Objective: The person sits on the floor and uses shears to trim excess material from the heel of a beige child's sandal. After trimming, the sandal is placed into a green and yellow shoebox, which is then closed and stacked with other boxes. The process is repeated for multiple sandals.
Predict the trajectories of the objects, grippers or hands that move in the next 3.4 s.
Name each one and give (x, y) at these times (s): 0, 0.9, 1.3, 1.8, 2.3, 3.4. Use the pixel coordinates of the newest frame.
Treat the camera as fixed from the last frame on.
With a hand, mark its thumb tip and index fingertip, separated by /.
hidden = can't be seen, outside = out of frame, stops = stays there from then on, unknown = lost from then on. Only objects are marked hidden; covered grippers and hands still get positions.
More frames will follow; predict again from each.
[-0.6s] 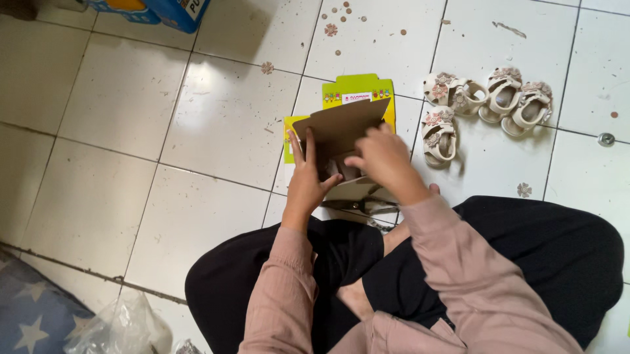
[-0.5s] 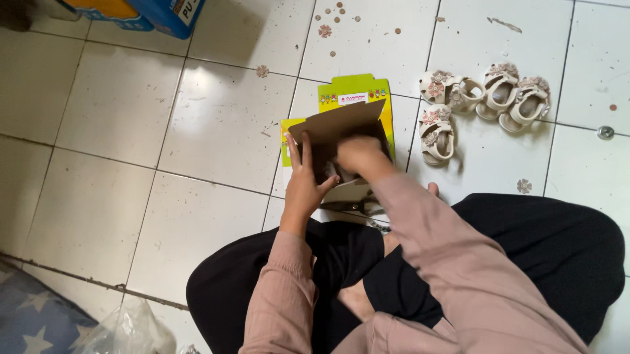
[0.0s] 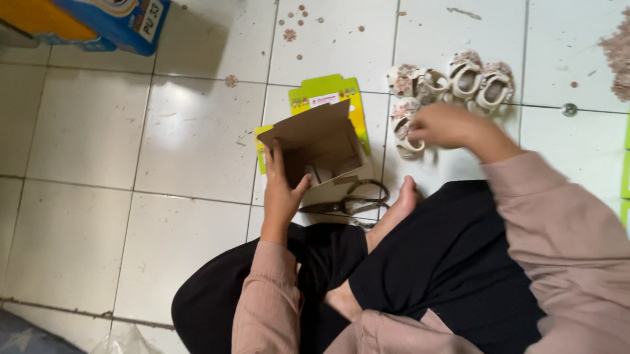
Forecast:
green and yellow shoebox: (315, 152) (319, 138) (309, 136) (303, 137) stops
beige child's sandal with flowers: (417, 82) (436, 75) (355, 149) (362, 162) (302, 182) (271, 193)
beige child's sandal with flowers: (463, 78) (463, 78) (381, 131) (343, 180) (344, 206) (345, 197)
metal shears: (348, 204) (348, 204) (348, 204) (348, 204) (373, 202) (407, 234)
left hand: (311, 177)/(271, 138) (310, 162)/(272, 134) (336, 182)/(339, 154) (320, 183)/(323, 178) (274, 190)/(318, 163) (281, 224)/(277, 161)
right hand: (410, 135)/(416, 135) (451, 81)/(455, 80) (409, 174)/(407, 161) (390, 192)/(389, 175) (390, 201)/(380, 194) (409, 252)/(382, 239)

